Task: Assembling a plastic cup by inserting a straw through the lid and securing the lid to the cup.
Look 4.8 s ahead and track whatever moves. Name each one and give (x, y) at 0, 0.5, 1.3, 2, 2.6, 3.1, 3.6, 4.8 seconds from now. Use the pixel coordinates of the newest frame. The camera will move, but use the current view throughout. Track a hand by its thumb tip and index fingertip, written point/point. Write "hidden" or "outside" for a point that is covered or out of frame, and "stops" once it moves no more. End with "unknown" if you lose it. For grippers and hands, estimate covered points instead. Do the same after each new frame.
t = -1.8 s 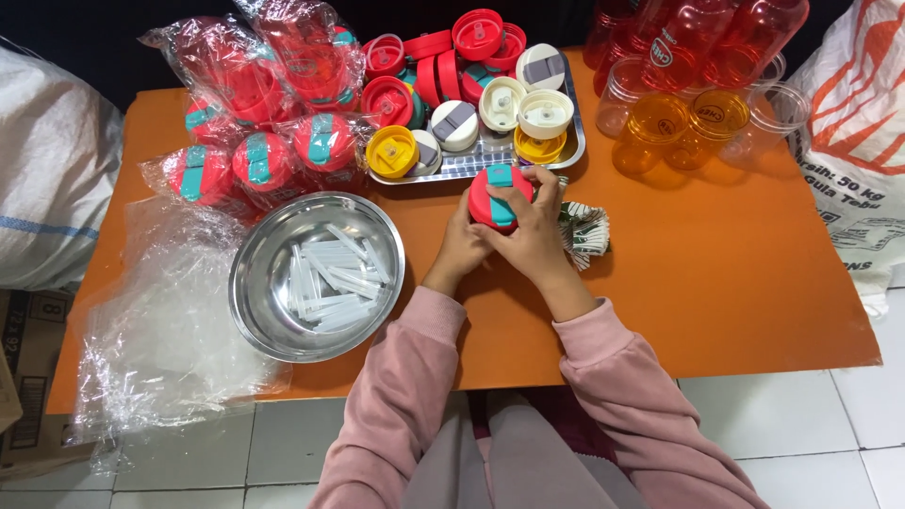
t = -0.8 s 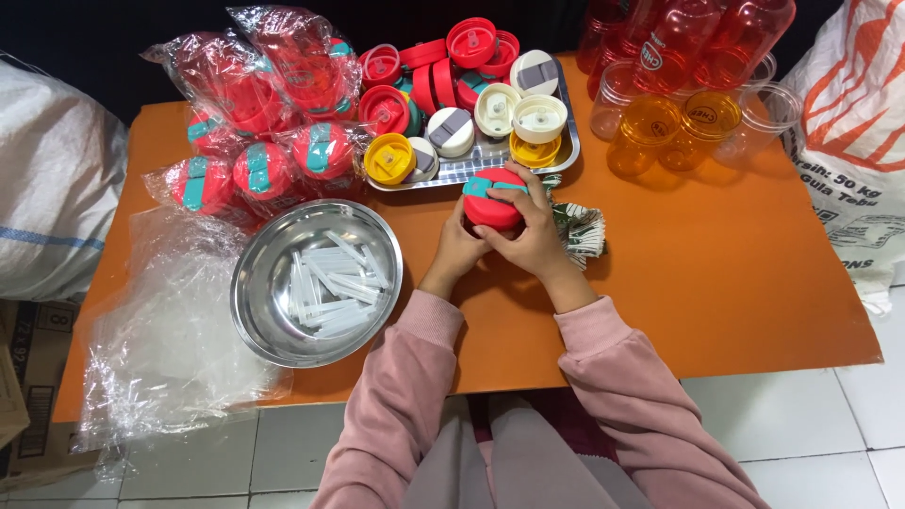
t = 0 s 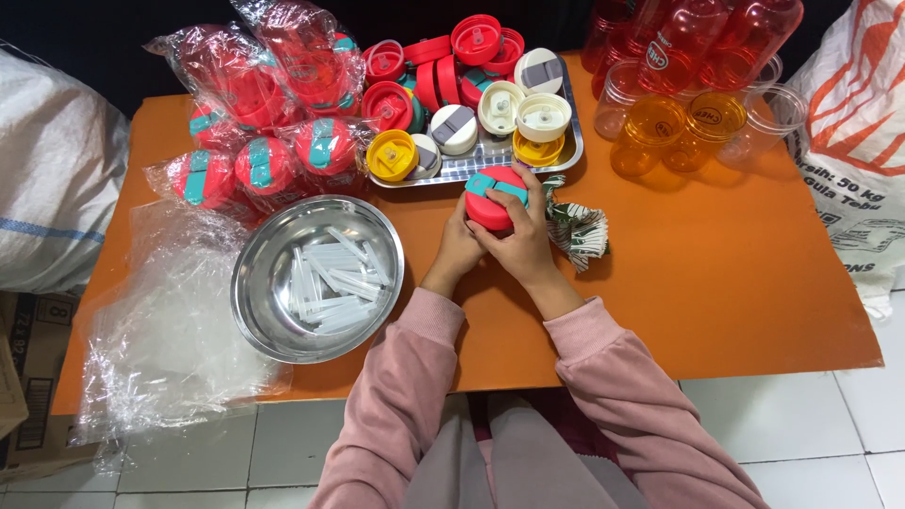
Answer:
red lid with teal flap: (496, 197) (496, 201) (502, 208) (497, 203) (490, 199) (479, 191) (494, 198) (505, 200)
left hand: (508, 233)/(484, 185) (508, 242)/(495, 201) (498, 239)/(496, 209) (509, 234)/(485, 187) (518, 234)/(482, 184) (504, 225)/(475, 192) (503, 228)/(501, 207) (528, 244)/(496, 188)
right hand: (469, 220)/(487, 189) (476, 226)/(491, 193) (481, 232)/(502, 176) (476, 229)/(499, 175) (501, 207)/(518, 161) (529, 196)/(521, 170) (537, 194)/(510, 169) (495, 219)/(506, 179)

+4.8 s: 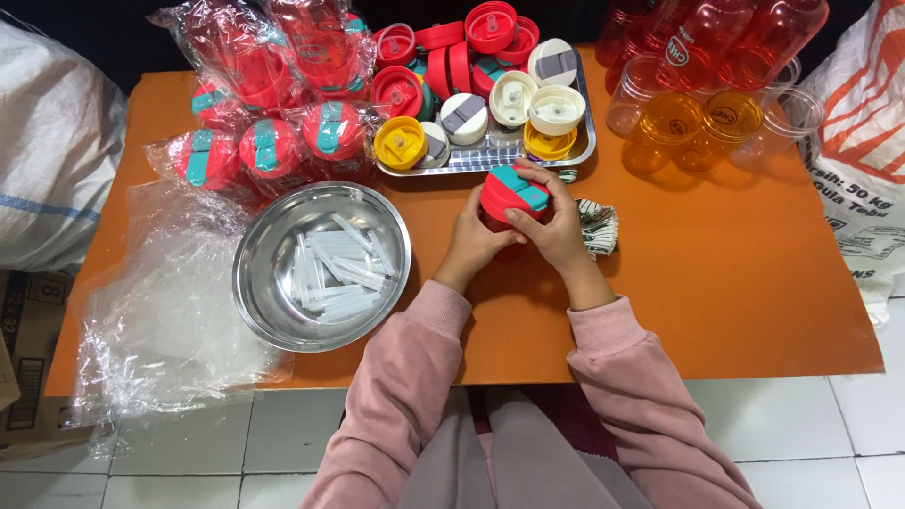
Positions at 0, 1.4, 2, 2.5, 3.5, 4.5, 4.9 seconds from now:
red lid with teal flap: (515, 194) (520, 243) (514, 208) (507, 200) (513, 220) (512, 228) (518, 216)
translucent red plastic cup: (508, 240) (506, 295) (510, 256) (508, 261) (503, 272) (505, 282) (510, 272)
left hand: (535, 239)/(503, 181) (502, 270)/(537, 245) (534, 245)/(516, 205) (515, 233)/(487, 190) (494, 248)/(528, 224) (502, 267)/(526, 232) (530, 261)/(522, 228)
right hand: (503, 212)/(515, 172) (567, 273)/(494, 215) (495, 226)/(510, 180) (479, 232)/(509, 172) (535, 245)/(502, 204) (542, 239)/(512, 213) (499, 241)/(503, 206)

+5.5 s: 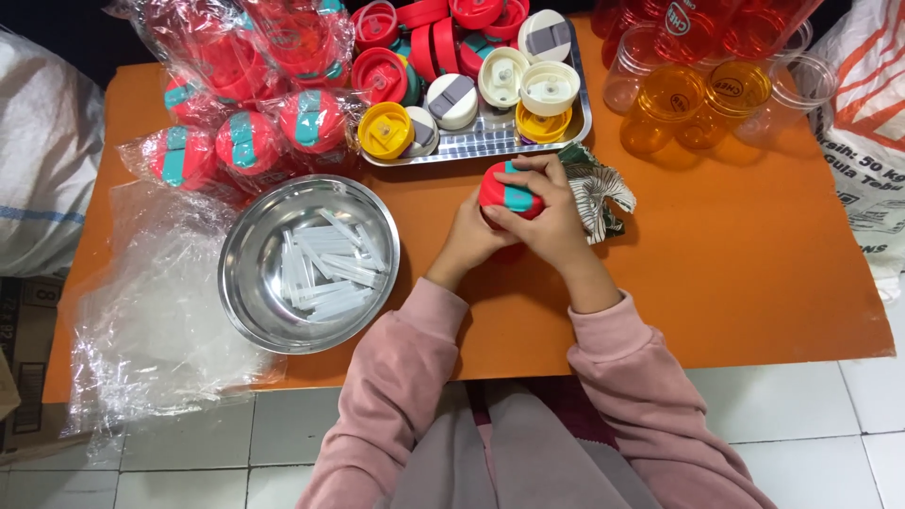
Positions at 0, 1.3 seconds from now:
right hand: (488, 211)/(499, 176) (499, 241)/(505, 179)

